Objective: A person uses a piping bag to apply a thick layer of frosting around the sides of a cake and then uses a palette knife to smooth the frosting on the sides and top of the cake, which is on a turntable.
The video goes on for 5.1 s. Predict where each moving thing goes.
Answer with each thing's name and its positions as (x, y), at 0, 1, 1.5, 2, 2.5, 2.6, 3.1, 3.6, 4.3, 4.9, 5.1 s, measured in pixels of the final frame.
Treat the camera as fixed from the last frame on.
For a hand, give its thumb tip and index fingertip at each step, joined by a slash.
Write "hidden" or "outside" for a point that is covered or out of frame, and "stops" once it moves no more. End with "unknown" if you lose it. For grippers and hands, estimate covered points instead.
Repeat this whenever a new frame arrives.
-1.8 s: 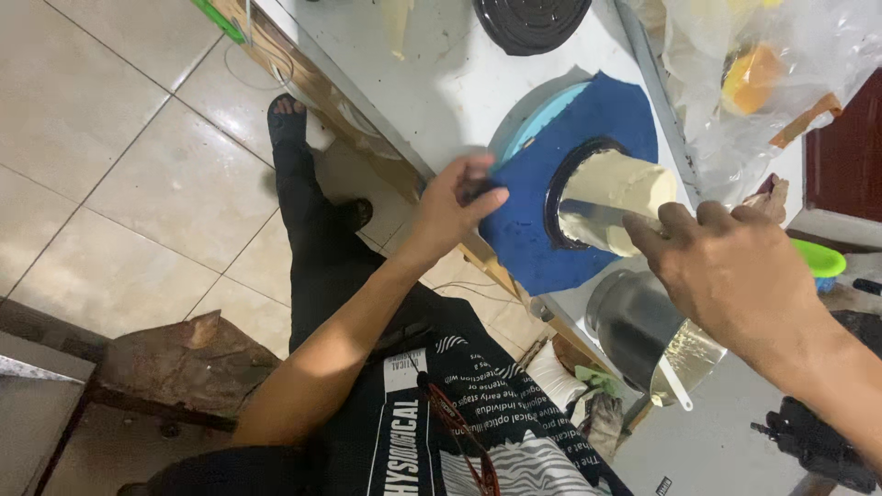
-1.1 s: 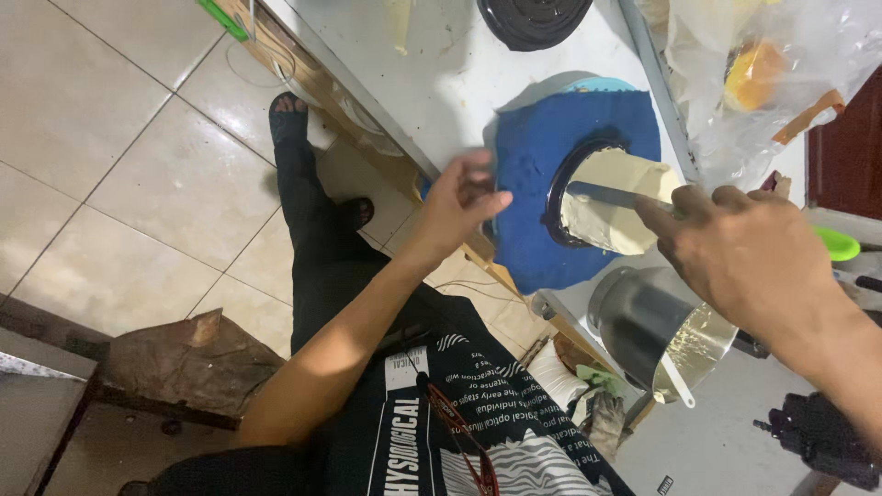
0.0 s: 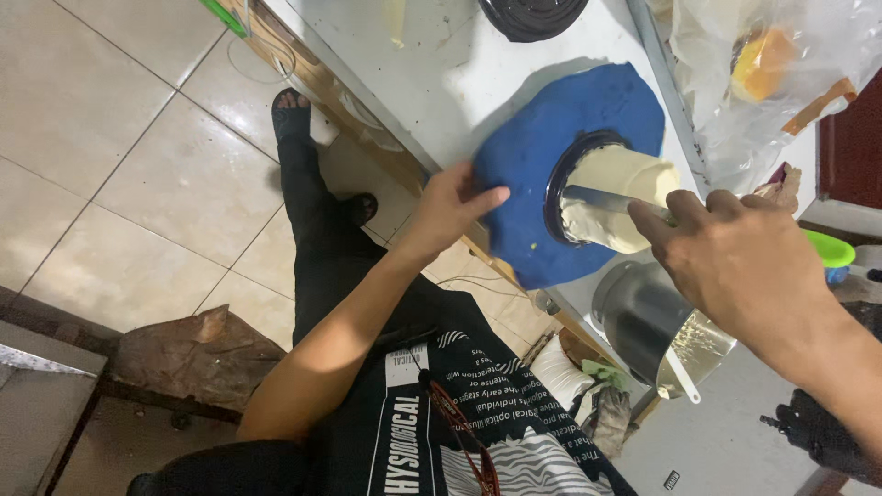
metal palette knife: (627, 205) (628, 193) (643, 172) (639, 185) (631, 183) (631, 184) (631, 190) (631, 194) (627, 189) (630, 188) (634, 183)
turntable covered with blue cloth: (571, 179) (569, 174) (584, 163) (586, 163) (579, 161) (576, 166) (580, 170) (578, 169) (579, 160) stops
left hand: (507, 190)/(502, 172) (513, 230)/(480, 225) (520, 218)/(506, 206) (516, 193)/(495, 199) (513, 149)/(502, 135) (510, 169)/(499, 153) (507, 212)/(479, 211) (508, 223)/(490, 221) (510, 155)/(501, 147) (509, 206)/(486, 203) (509, 140)/(494, 124)
right hand: (679, 231)/(658, 215) (682, 218)/(646, 193) (689, 198)/(651, 174) (700, 215)/(660, 194) (695, 211)/(654, 192) (684, 211)/(654, 196) (678, 225)/(650, 199) (683, 226)/(663, 208) (676, 221)/(652, 205) (681, 216)/(654, 200) (684, 213)/(656, 194)

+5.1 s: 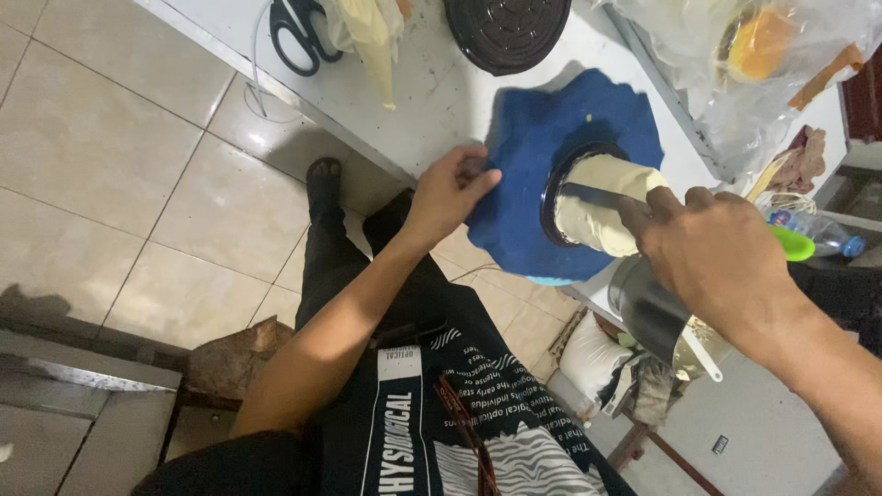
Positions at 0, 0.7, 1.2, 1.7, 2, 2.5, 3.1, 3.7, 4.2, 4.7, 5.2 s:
metal palette knife: (617, 201) (645, 201) (654, 179) (634, 193) (630, 197) (619, 212) (621, 202) (622, 208) stops
left hand: (501, 173)/(489, 154) (508, 236)/(499, 210) (508, 256)/(496, 252) (512, 258)/(504, 253) (506, 254)/(484, 257) (513, 239)/(505, 244) (509, 196)/(499, 186) (520, 237)/(520, 230) (518, 242)/(500, 243) (511, 239)/(507, 237) (513, 221)/(510, 203)
right hand: (664, 226)/(638, 210) (691, 235)/(662, 204) (691, 208)/(676, 185) (693, 216)/(656, 196) (660, 230)/(635, 194) (673, 238)/(655, 231) (683, 225)/(650, 215) (670, 229)/(648, 217) (667, 231)/(640, 212) (661, 234)/(642, 217) (665, 234)/(641, 221)

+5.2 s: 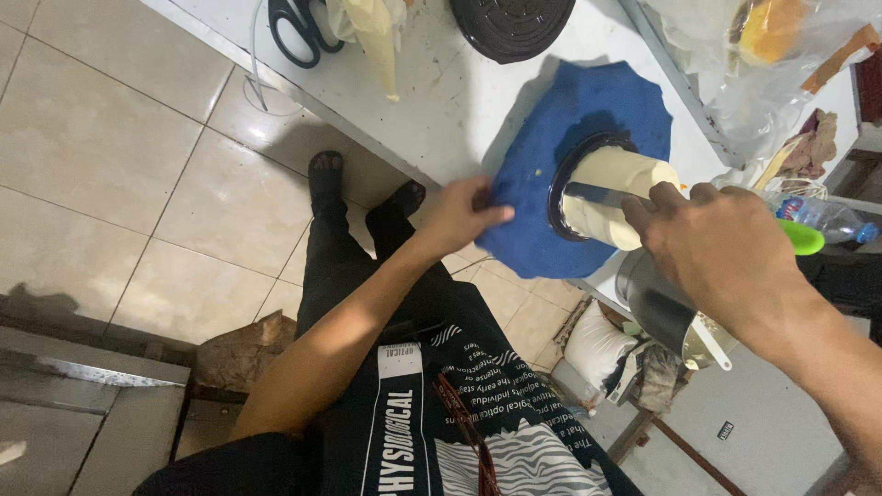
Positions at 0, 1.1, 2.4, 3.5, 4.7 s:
left hand: (514, 214)/(511, 195) (514, 191)/(493, 163) (506, 184)/(498, 147) (516, 204)/(506, 203) (517, 212)/(505, 209)
right hand: (670, 225)/(646, 212) (686, 219)/(652, 209) (664, 213)/(643, 192) (673, 207)/(649, 197) (672, 218)/(650, 212)

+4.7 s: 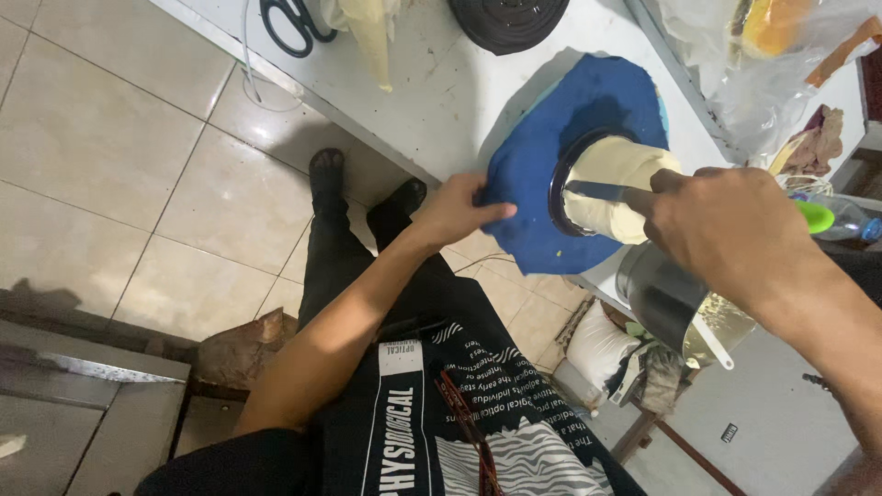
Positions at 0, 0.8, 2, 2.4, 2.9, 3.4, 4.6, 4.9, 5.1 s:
metal palette knife: (624, 194) (622, 194) (625, 201) (640, 166) (632, 187) (636, 179) (656, 150) (639, 172) (635, 182)
left hand: (517, 208)/(505, 204) (516, 209)/(510, 210) (516, 200)/(498, 203) (512, 189)/(488, 199) (513, 205)/(492, 208) (516, 193)/(500, 202) (518, 217)/(505, 219) (515, 185)/(504, 183) (511, 169)/(494, 131)
right hand: (674, 213)/(652, 207) (688, 211)/(643, 205) (669, 218)/(636, 199) (675, 185)/(669, 176) (669, 208)/(618, 184) (692, 196)/(722, 214) (688, 177)/(670, 156) (673, 198)/(692, 195) (683, 203)/(709, 213)

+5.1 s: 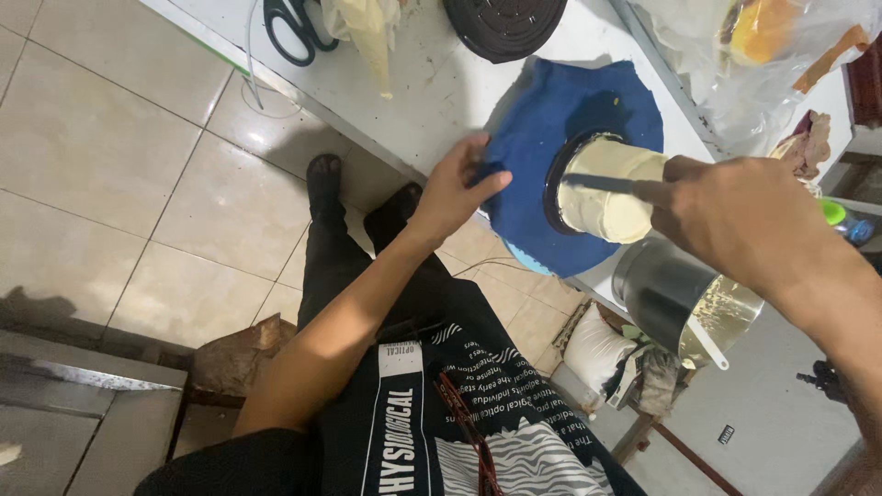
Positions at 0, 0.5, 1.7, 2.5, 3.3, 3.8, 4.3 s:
metal palette knife: (628, 187) (622, 198) (638, 165) (637, 176) (628, 202) (641, 166) (628, 190)
left hand: (508, 174)/(491, 138) (512, 207)/(494, 215) (512, 210)/(492, 214) (510, 202)/(498, 196) (512, 196)/(502, 198) (511, 218)/(493, 220) (510, 175)/(500, 135)
right hand: (676, 208)/(701, 217) (671, 211)/(650, 194) (679, 178)/(685, 182) (669, 200)/(654, 172) (678, 220)/(630, 190) (661, 192)/(665, 173) (686, 211)/(695, 212)

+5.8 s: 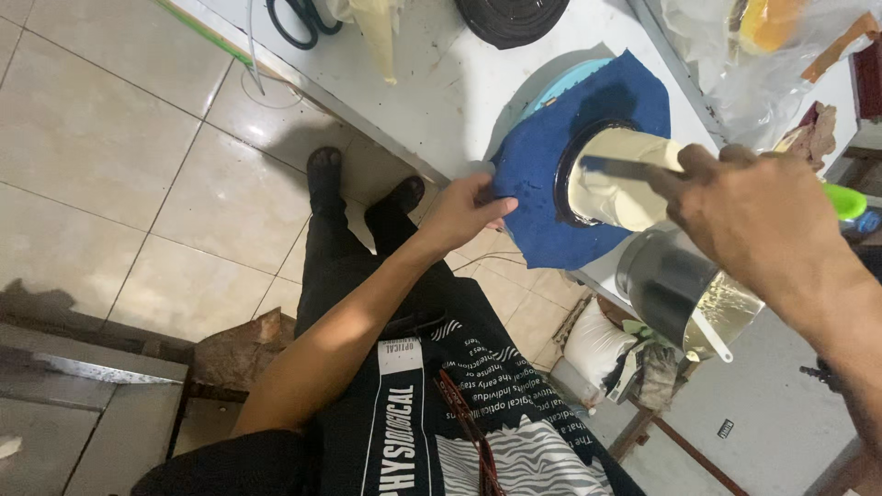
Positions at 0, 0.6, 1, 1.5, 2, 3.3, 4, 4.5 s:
metal palette knife: (644, 172) (634, 184) (635, 189) (633, 194) (633, 199) (636, 183) (646, 161) (645, 165)
left hand: (515, 201)/(507, 201) (515, 180)/(507, 167) (513, 182)/(505, 163) (513, 176)/(506, 147) (512, 170)/(502, 144) (515, 168)/(499, 126) (515, 207)/(510, 198) (517, 219)/(522, 214)
right hand: (684, 202)/(661, 170) (663, 206)/(635, 177) (669, 210)/(606, 174) (679, 214)/(609, 181) (669, 222)/(652, 200) (667, 203)/(699, 208) (689, 181)/(674, 178) (673, 187)/(697, 194)

